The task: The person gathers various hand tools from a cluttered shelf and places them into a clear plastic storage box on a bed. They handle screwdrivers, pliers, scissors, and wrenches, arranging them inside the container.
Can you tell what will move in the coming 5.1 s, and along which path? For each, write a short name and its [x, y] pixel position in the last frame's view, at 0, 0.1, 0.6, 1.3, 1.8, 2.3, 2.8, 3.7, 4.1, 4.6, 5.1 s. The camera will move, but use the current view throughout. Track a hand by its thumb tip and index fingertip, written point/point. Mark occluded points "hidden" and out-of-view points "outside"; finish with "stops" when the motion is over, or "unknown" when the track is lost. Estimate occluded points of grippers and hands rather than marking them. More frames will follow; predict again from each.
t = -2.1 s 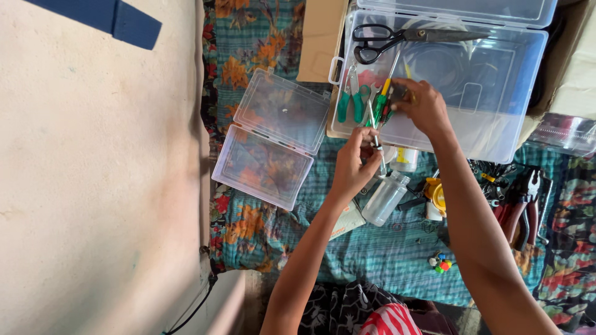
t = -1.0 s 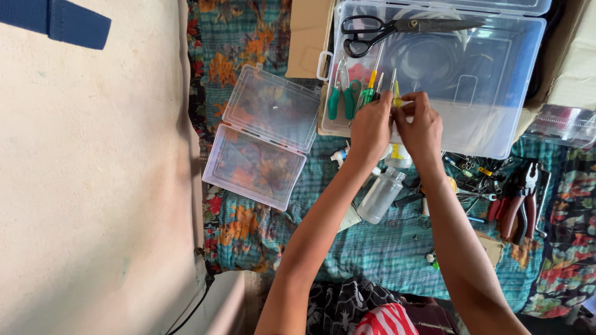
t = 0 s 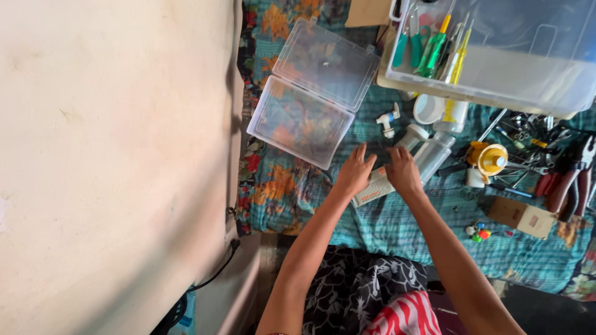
long steel ring wrench: [493, 125] [493, 125] [493, 125] [493, 125] [493, 125] [471, 135] [543, 163] [546, 71] [554, 50] stops
pink-handled pliers: [577, 177] [577, 177] [577, 177] [577, 177] [577, 177] [577, 177] [577, 177] [577, 177] [556, 175] [551, 177] outside
left hand: [367, 172]/[373, 155] [363, 180]/[367, 164] [365, 174]/[367, 159] [403, 147]/[406, 136] [422, 156]/[427, 143] [456, 166]/[460, 158] [500, 169]/[501, 157] [542, 102]/[530, 99] [581, 156]/[592, 147] [527, 187]/[532, 180] [576, 190]/[581, 169]
right hand: [387, 165]/[387, 148] [383, 170]/[382, 154] [396, 152]/[395, 148] [477, 59]/[475, 48] [471, 130]/[469, 126] [454, 147]/[459, 143] [510, 168]/[525, 168] [553, 145]/[550, 147] [531, 191]/[562, 188] [539, 181]/[557, 188] [582, 179]/outside

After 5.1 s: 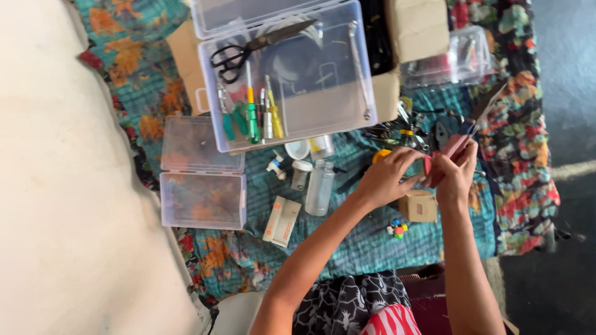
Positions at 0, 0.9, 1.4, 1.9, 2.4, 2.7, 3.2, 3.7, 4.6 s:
pink-handled pliers: [468, 132] [264, 26] [259, 33] [252, 37] [256, 39] [256, 38] [260, 36] [255, 37] [232, 49]
green and yellow screwdriver: [251, 109] [251, 109] [251, 109] [251, 109] [245, 94] [237, 99] [286, 64] [334, 73] [324, 62]
left hand: [420, 175]/[417, 154] [232, 62]/[208, 32] [207, 49]/[205, 39] [213, 59]/[212, 36] [219, 69]/[213, 39] [212, 66]/[210, 35] [218, 72]/[211, 36] [214, 75]/[207, 35] [379, 151]/[393, 137]
right hand: [437, 155]/[453, 142] [279, 25]/[277, 23] [270, 39]/[266, 39] [261, 43]/[255, 24] [243, 79]/[235, 75] [246, 83]/[235, 80] [298, 41]/[292, 42] [332, 59]/[320, 67] [440, 143]/[439, 134]

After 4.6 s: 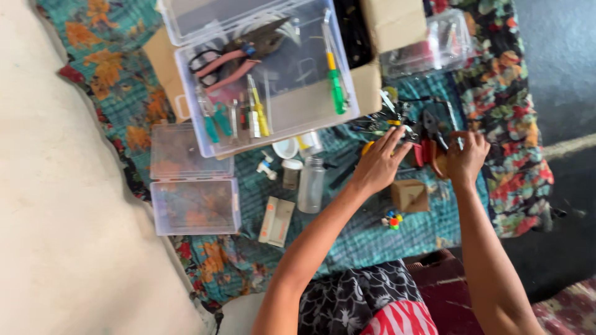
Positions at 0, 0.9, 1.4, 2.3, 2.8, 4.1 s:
orange and black pliers: [435, 140] [441, 137] [320, 110] [229, 46] [232, 54] [224, 71]
left hand: [394, 158]/[408, 143] [427, 170]/[426, 135] [301, 142]/[288, 114] [208, 69]/[204, 41] [216, 85]/[207, 50] [307, 119]/[304, 87]
right hand: [453, 143]/[452, 134] [435, 152]/[437, 142] [310, 140]/[314, 118] [233, 101]/[234, 68] [233, 104]/[237, 64] [349, 108]/[358, 89]

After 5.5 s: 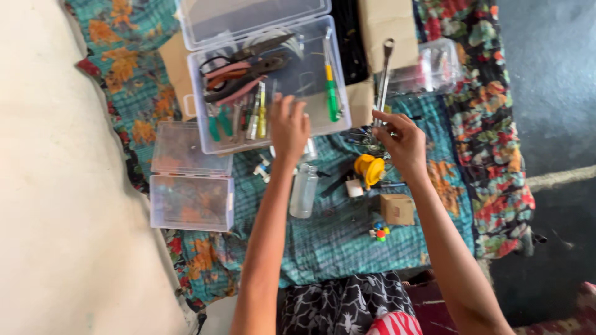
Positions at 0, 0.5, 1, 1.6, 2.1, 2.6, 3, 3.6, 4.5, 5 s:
long steel ring wrench: [383, 86] [319, 65] [313, 69] [314, 78] [315, 75] [326, 74] [309, 75] stops
long steel ring wrench: hidden hidden hidden hidden hidden hidden hidden hidden [360, 110] [378, 107]
green and yellow screwdriver: [331, 86] [331, 86] [303, 87] [295, 89] [297, 89] [298, 89] [299, 89] [296, 95] stops
left hand: [305, 115]/[303, 105] [301, 127]/[323, 102] [318, 126]/[319, 102] [319, 124]/[312, 100] [320, 125]/[312, 97] [320, 124]/[311, 97] [319, 123]/[311, 96] [315, 139]/[319, 129] [382, 131]/[370, 116] [387, 118]/[385, 108]
right hand: [376, 131]/[376, 114] [318, 100]/[316, 85] [319, 98]/[316, 87] [325, 93]/[326, 90] [321, 94]/[333, 100] [330, 96]/[342, 94] [329, 91]/[342, 66] [392, 128]/[407, 121] [407, 183]/[411, 149] [411, 184]/[413, 148]

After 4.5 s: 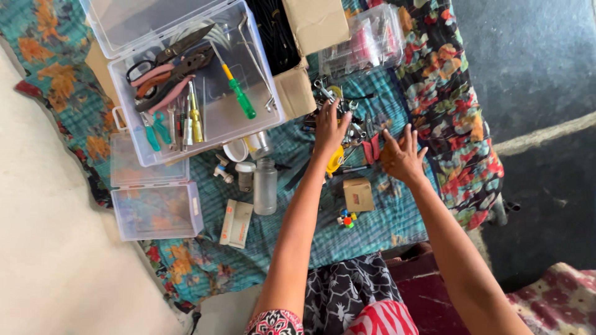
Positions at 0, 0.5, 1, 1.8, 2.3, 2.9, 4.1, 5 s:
long steel ring wrench: [324, 93] [340, 88] [334, 85] [229, 76] [230, 66] [224, 58] stops
left hand: [350, 114]/[336, 98] [350, 99]/[349, 88] [329, 106]/[339, 95] [229, 79]/[226, 78] [241, 76]/[225, 65] [239, 113]/[232, 101] [364, 138]/[371, 114] [321, 116]/[315, 116]
right hand: [385, 167]/[386, 130] [389, 168]/[387, 129] [356, 121]/[366, 94] [256, 114]/[248, 102] [262, 107]/[257, 85] [283, 110]/[285, 90] [357, 162]/[362, 143] [347, 154]/[347, 138]

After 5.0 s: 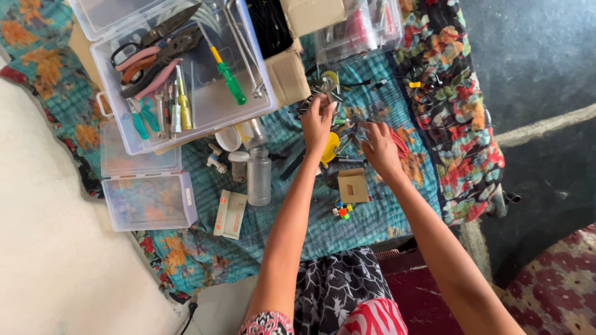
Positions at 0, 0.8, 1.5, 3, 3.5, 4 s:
red-handled cutters: [397, 142] [405, 123] stops
small open-end wrench: [325, 93] [219, 124] [169, 77] [171, 71] [175, 72] [175, 75]
small open-end wrench: [348, 136] [331, 119] [197, 77] [205, 60] stops
small shiny open-end wrench: [160, 114] [160, 114] [160, 114] [160, 114] [161, 94] [165, 95]
left hand: [336, 103]/[330, 102] [244, 131]/[236, 123] [194, 98]/[199, 92] [191, 108]/[182, 107] [186, 102]/[175, 102] [188, 102]/[180, 106]
right hand: [363, 143]/[363, 126] [340, 89]/[353, 80] [211, 84]/[191, 67] [195, 88]/[196, 75] [198, 90]/[206, 85] [205, 81]/[211, 76]

